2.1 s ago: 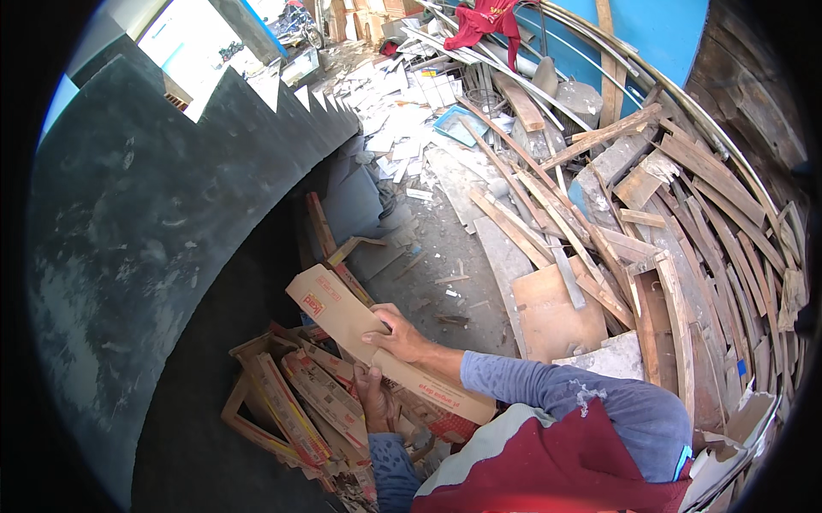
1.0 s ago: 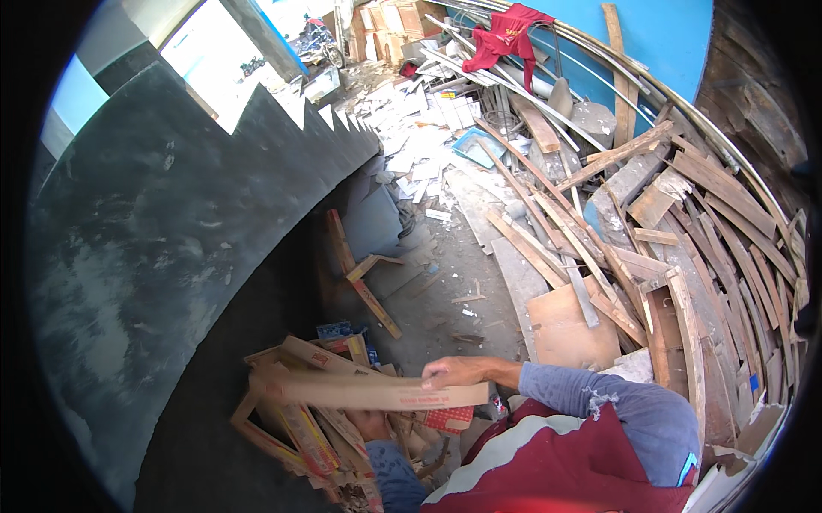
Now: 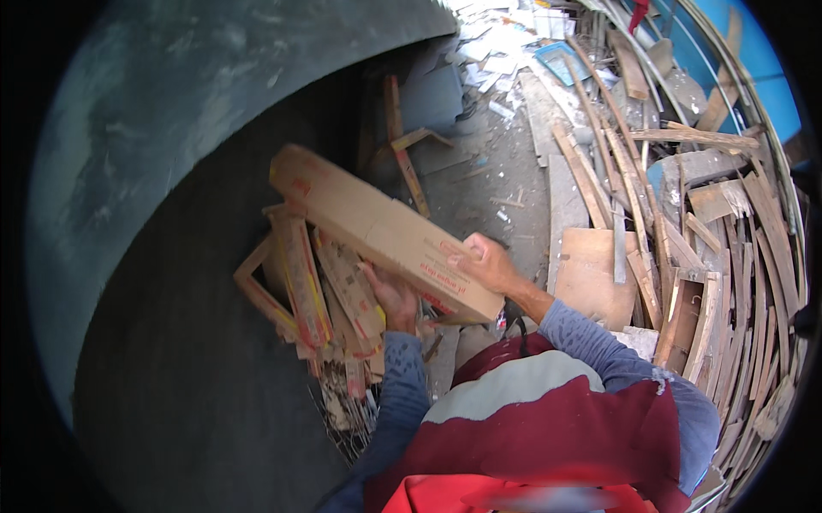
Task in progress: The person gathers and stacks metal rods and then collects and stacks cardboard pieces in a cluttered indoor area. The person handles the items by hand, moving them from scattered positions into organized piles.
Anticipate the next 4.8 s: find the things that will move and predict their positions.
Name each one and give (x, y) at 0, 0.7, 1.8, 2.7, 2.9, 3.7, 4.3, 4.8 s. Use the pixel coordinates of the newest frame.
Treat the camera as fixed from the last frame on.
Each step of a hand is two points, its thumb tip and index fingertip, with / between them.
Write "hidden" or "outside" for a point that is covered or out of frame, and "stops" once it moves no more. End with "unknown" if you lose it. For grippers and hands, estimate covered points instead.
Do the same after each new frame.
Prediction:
bundle of flattened printed cardboard: (383, 235) (383, 261) (374, 287) (375, 254) (388, 269) (322, 308) (307, 278) (312, 266)
left hand: (368, 264)/(379, 245) (306, 262)/(317, 245) (279, 291)/(279, 287) (383, 283)/(372, 266) (375, 291)/(379, 277) (339, 337)/(310, 322) (320, 287)/(296, 273) (332, 283)/(312, 274)
right hand: (453, 261)/(464, 257) (438, 315)/(429, 275) (506, 274)/(487, 256) (395, 243)/(416, 209) (409, 250)/(402, 248) (353, 324)/(354, 317) (362, 289)/(381, 272) (367, 285)/(387, 266)

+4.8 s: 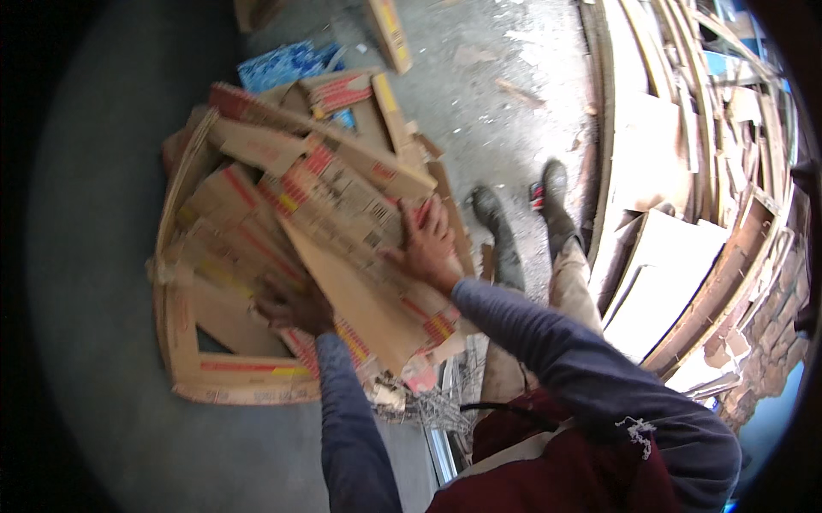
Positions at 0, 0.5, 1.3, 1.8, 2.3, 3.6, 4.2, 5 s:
bundle of flattened printed cardboard: (250, 254) (260, 268) (248, 248) (263, 273) (339, 285) stops
L-shaped cardboard strip: (389, 32) (389, 32) (389, 32) (389, 32) (389, 32) (389, 32) outside outside
left hand: (310, 272)/(265, 276) (311, 297)/(268, 289) (296, 280)/(267, 273) (291, 291)/(255, 283) (400, 257)/(356, 242) (425, 28)/outside outside outside
right hand: (381, 248)/(403, 197) (376, 313)/(368, 267) (426, 288)/(414, 257) (620, 302)/(618, 301) (623, 285)/(617, 282) (620, 258)/(610, 261) (616, 278)/(608, 284) (605, 152)/(612, 118)

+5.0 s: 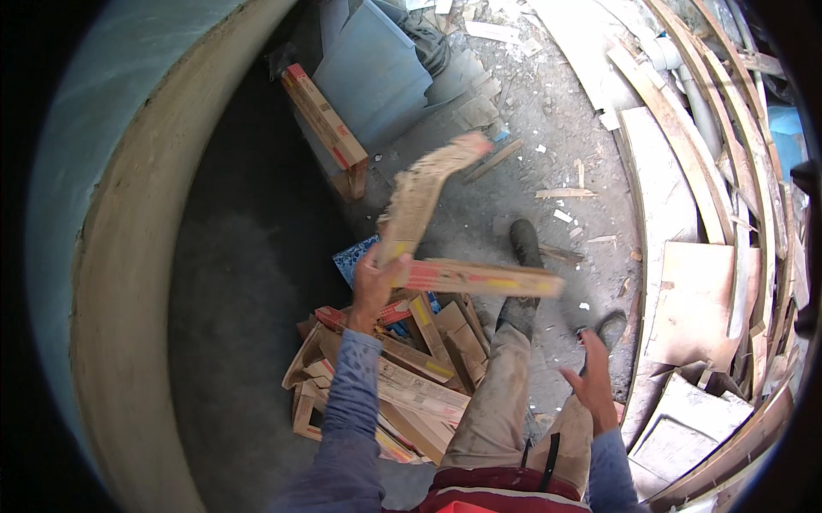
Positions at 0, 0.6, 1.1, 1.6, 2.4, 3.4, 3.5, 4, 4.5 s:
L-shaped cardboard strip: (405, 260) (522, 288) (540, 327) (565, 347) outside outside outside outside outside
rectangular cardboard frame: (324, 122) (325, 119) (279, 199) (356, 252) (591, 479) outside outside outside outside
left hand: (404, 255)/(402, 241) (356, 147)/(341, 155) (281, 232)/(278, 234) (325, 312)/(324, 296) outside outside outside outside outside
right hand: (565, 375)/(588, 339) (561, 363)/(572, 335) (573, 398)/(588, 373) (615, 417)/(631, 386) outside outside outside outside outside

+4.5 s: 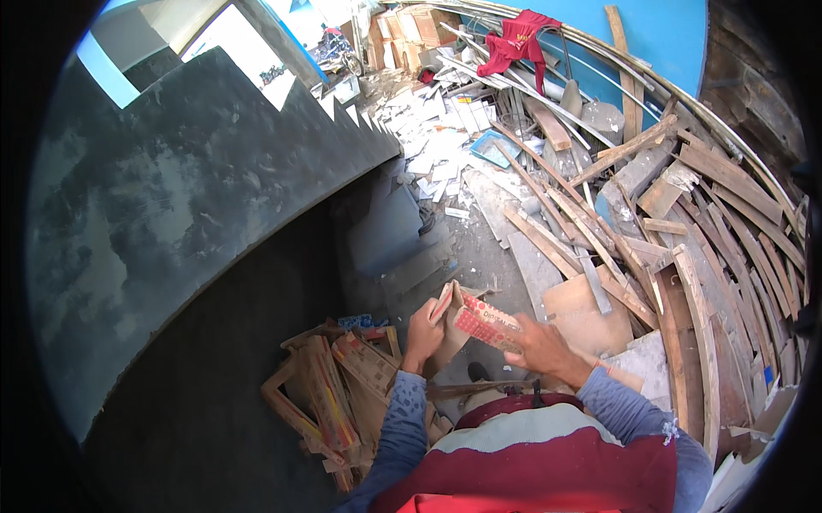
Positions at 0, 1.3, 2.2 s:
L-shaped cardboard strip: (483, 322) (544, 255) (476, 224)
rectangular cardboard frame: (450, 314) (464, 325) (467, 343)
left hand: (443, 312)/(442, 307) (400, 306)/(398, 290) (463, 314)/(463, 312)
right hand: (508, 359)/(496, 323) (584, 302)/(585, 272) (506, 281)/(500, 271)

